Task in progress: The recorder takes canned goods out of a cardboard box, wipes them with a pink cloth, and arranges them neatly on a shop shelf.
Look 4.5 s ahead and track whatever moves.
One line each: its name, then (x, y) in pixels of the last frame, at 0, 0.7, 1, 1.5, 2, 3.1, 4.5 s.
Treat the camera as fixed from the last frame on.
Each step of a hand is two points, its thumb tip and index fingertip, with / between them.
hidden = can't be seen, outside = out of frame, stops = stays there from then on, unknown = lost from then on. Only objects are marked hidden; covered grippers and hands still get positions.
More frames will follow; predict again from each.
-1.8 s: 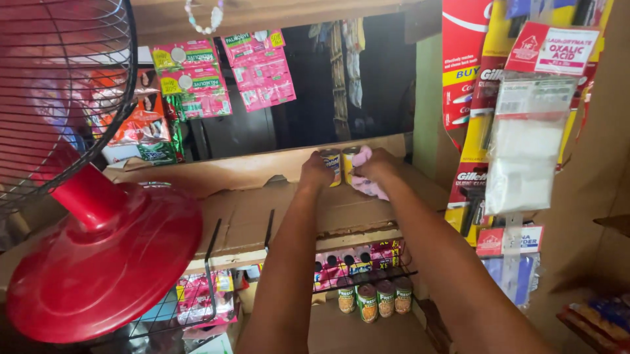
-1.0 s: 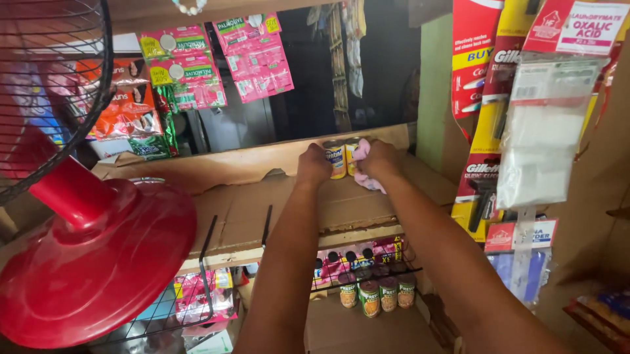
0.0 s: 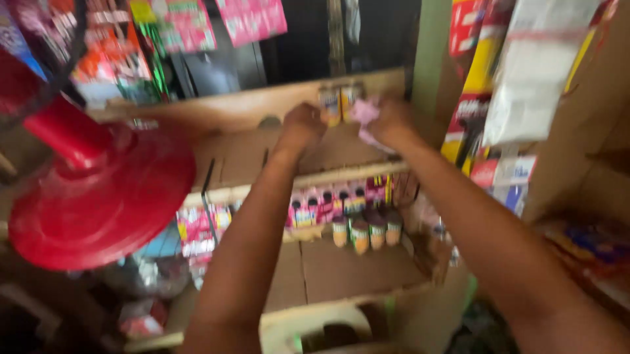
pink cloth: (368, 122) (372, 333) outside outside outside outside (386, 353)
left hand: (328, 117)/(317, 115) (352, 345)/(354, 334) outside outside outside outside (349, 351)/(368, 348)
right hand: (368, 121)/(374, 105) (367, 340)/(363, 322) outside outside (372, 348)/outside (378, 347)/(377, 344) outside/(383, 345)

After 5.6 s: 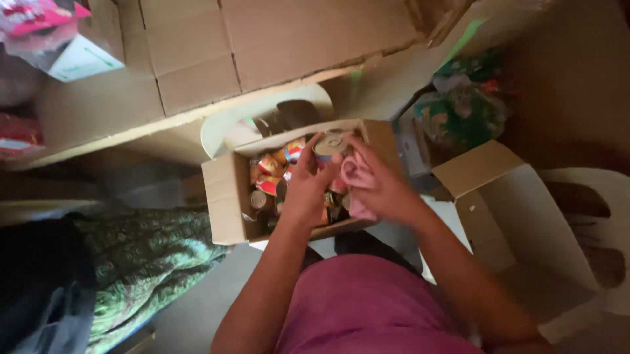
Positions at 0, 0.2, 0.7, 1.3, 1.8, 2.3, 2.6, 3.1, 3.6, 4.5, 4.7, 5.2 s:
pink cloth: (357, 183) (361, 160) outside hidden outside outside outside outside hidden (320, 151) (313, 165) (304, 178)
short red and yellow can with blue band: (332, 155) (335, 138) hidden hidden outside hidden outside outside hidden hidden hidden hidden
left hand: (338, 160)/(325, 137) (340, 157)/(316, 111) unknown
right hand: (354, 190)/(349, 139) (345, 171)/(371, 101) unknown

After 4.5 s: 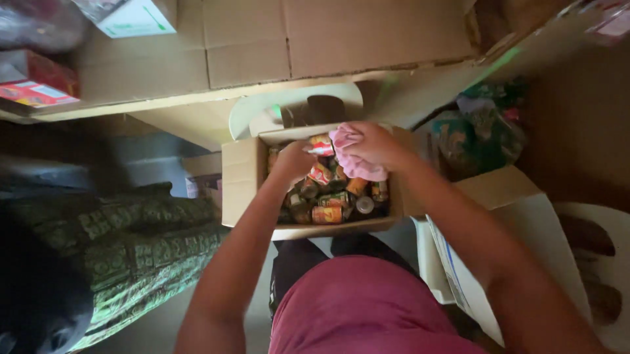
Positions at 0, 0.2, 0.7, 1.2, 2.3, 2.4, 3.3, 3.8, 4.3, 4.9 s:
pink cloth: (354, 154) (338, 164) (325, 175) (350, 155) (392, 145) (395, 149) (389, 168) (372, 169) (403, 173) (555, 74)
tall red and orange carne norte can: (319, 174) (319, 174) (305, 163) (320, 160) (362, 156) (361, 150) (349, 139) (342, 133) (356, 137) outside
left hand: (314, 157)/(312, 152) (312, 173)/(307, 162) (312, 163)/(300, 157) (318, 152)/(311, 144) (368, 149)/(352, 120) (376, 157)/(352, 123) (389, 197)/(374, 141) (343, 123)/(345, 109) (358, 134)/(359, 113) outside
right hand: (344, 152)/(339, 140) (331, 163)/(327, 153) (317, 168)/(312, 162) (350, 147)/(346, 138) (407, 137)/(396, 121) (386, 143)/(388, 126) (383, 176)/(391, 142) (362, 176)/(370, 152) (399, 170)/(403, 148) (508, 60)/outside

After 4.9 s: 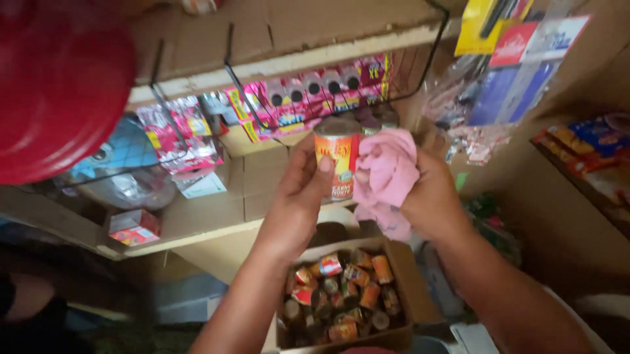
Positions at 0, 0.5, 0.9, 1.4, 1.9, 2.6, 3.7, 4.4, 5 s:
pink cloth: (386, 179) (315, 27) outside outside (254, 2) (299, 15) (370, 244) (351, 263) (351, 241)
short red and yellow can with blue band: (200, 5) (200, 5) outside outside outside outside hidden hidden hidden
tall red and orange carne norte can: (337, 159) outside outside outside outside outside hidden hidden hidden
short red and yellow can with blue band: (330, 265) (330, 265) (330, 265) (330, 265) (330, 265) (330, 265) (330, 265) (334, 262) (333, 245)
left hand: (327, 160)/(331, 137) outside outside outside (192, 8)/outside (224, 32)/(207, 22) (338, 240)/(342, 236) (329, 254)/(325, 255) (340, 245)/(316, 230)
right hand: (365, 177)/(368, 150) (298, 19)/outside outside outside (236, 5)/outside (280, 10)/outside (358, 246)/(357, 233) (348, 259)/(344, 251) (354, 247)/(345, 249)

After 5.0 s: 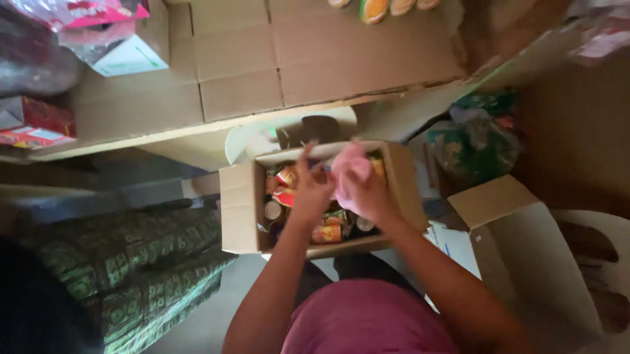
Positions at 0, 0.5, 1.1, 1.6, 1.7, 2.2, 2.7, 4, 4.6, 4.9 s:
pink cloth: (350, 172) (409, 193) (393, 214) (446, 224) (469, 191) (443, 196) (437, 194) hidden outside outside
short red and yellow can with blue band: (327, 175) (390, 195) (374, 223) (393, 249) (385, 249) (398, 220) (414, 205) hidden hidden hidden
left hand: (335, 179)/(305, 148) (379, 212)/(373, 169) (393, 246)/(374, 181) (408, 272)/(399, 198) (401, 237)/(398, 179) (374, 176)/(406, 177) (400, 224)/(370, 165) unknown
right hand: (354, 182)/(341, 180) (413, 165)/(387, 164) (401, 235)/(389, 202) (449, 215)/(433, 200) (474, 183)/(456, 184) (434, 186)/(443, 183) (453, 156)/(431, 149) unknown

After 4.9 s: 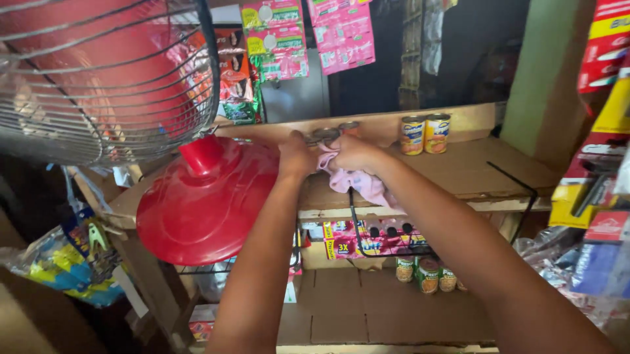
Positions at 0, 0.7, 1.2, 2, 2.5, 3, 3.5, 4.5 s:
pink cloth: (351, 177) (348, 176) (352, 178) (404, 192) (446, 344) outside outside outside
short red and yellow can with blue band: (325, 143) (328, 144) (321, 145) (338, 150) hidden hidden hidden hidden
left hand: (319, 150)/(295, 131) (301, 137)/(299, 136) (297, 132)/(295, 131) (340, 177)/(342, 169) (419, 341)/(413, 333) outside outside outside
right hand: (332, 169)/(324, 161) (340, 167)/(333, 160) (336, 168)/(327, 167) (387, 179)/(392, 160) (436, 336)/(428, 324) outside outside outside

